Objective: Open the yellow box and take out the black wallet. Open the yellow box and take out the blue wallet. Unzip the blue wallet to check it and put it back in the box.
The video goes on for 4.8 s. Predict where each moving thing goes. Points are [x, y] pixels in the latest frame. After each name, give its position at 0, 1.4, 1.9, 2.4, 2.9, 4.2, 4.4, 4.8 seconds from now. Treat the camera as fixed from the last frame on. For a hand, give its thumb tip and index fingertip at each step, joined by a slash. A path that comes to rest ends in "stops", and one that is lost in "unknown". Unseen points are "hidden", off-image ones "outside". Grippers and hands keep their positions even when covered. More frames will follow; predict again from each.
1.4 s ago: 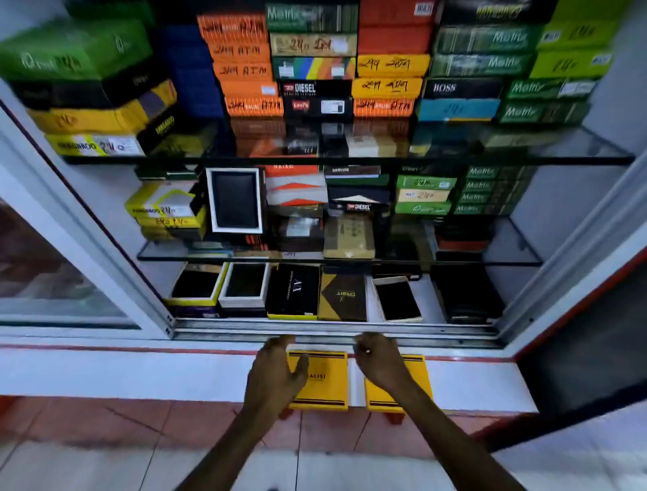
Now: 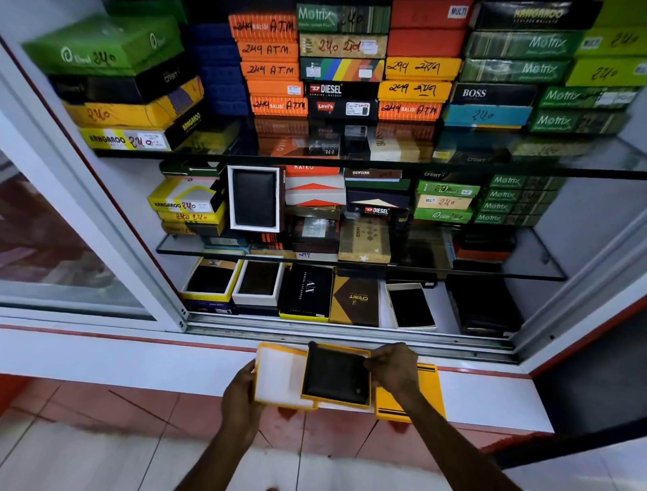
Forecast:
yellow wallet box: [337, 378] [323, 383] stops
yellow wallet box: [412, 393] [413, 389] [414, 387] [423, 394] [416, 394] [430, 399] stops
black zip wallet: [337, 376] [324, 384] stops
blue zip wallet: hidden hidden hidden [419, 394] [414, 393] [411, 336] [401, 337] [378, 292]
left hand: [255, 374]/[267, 365] [419, 367]/[380, 359] [447, 385]/[372, 358] [376, 354]/[375, 367] [392, 379]/[395, 379] [405, 315]/[407, 309] [399, 316]/[401, 305] [361, 283]/[354, 269]
right hand: [365, 367]/[367, 364] [456, 365]/[436, 384] [444, 385]/[434, 387] [450, 397]/[452, 394] [448, 390]/[439, 386] [425, 309]/[416, 284] [423, 304]/[416, 288] [442, 283]/[436, 273]

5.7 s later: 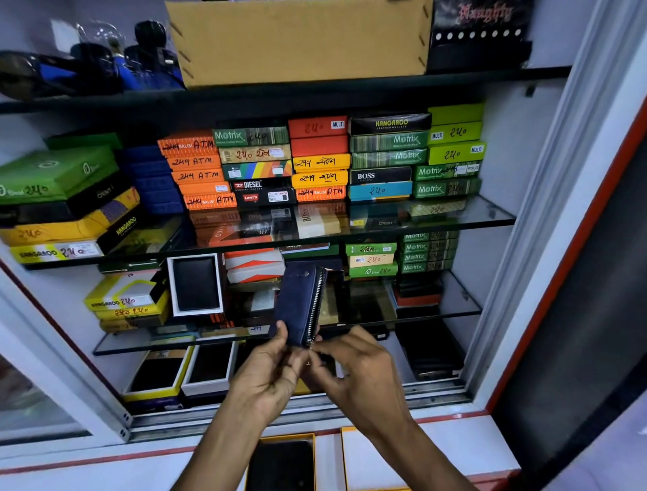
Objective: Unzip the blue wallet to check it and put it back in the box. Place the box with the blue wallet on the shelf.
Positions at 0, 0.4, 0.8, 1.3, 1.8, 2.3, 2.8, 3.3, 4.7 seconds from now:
yellow wallet box: [376, 461] [376, 461] [376, 461] [376, 461] [376, 461] [376, 461] [378, 450] [367, 353] [351, 270]
blue zip wallet: [300, 305] [300, 321] [317, 368] [326, 343] [347, 375] [371, 432] [378, 454] [365, 355] [351, 271]
left hand: [291, 323]/[306, 328] [283, 334]/[289, 336] [295, 351]/[307, 342] [298, 336]/[304, 344] [310, 395]/[319, 383] [356, 435]/[347, 423] [357, 450]/[358, 453] [329, 359]/[324, 338] [240, 462]/[242, 454]
right hand: [310, 356]/[310, 348] [346, 319]/[342, 314] [342, 310]/[337, 311] [373, 299]/[354, 331] [386, 381]/[384, 371] [402, 437]/[398, 438] [401, 441]/[406, 462] [407, 345]/[403, 346] [301, 450]/[305, 450]

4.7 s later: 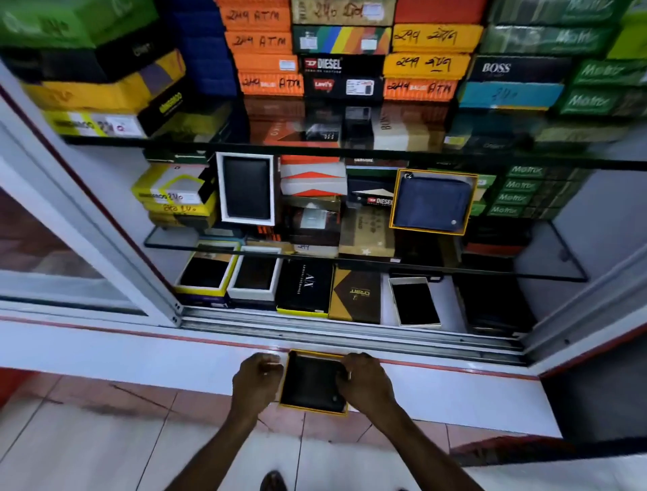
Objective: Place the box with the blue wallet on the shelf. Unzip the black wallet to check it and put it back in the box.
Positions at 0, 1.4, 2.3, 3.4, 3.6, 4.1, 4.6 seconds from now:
yellow wallet box: [314, 383] [325, 410] stops
black zip wallet: [313, 383] [316, 365] [347, 266] [354, 315] [370, 358] [360, 296] [345, 325]
left hand: [280, 371]/[282, 365] [325, 335]/[327, 321] [313, 263]/[330, 268] [315, 289]/[336, 277] [340, 303]/[359, 299] [327, 274]/[335, 270] [291, 327]/[307, 324]
right hand: [338, 373]/[340, 371] [342, 315]/[329, 294] [367, 291]/[367, 293] [399, 249]/[397, 244] [358, 271]/[353, 267] [412, 256]/[388, 281] [390, 318]/[382, 314]

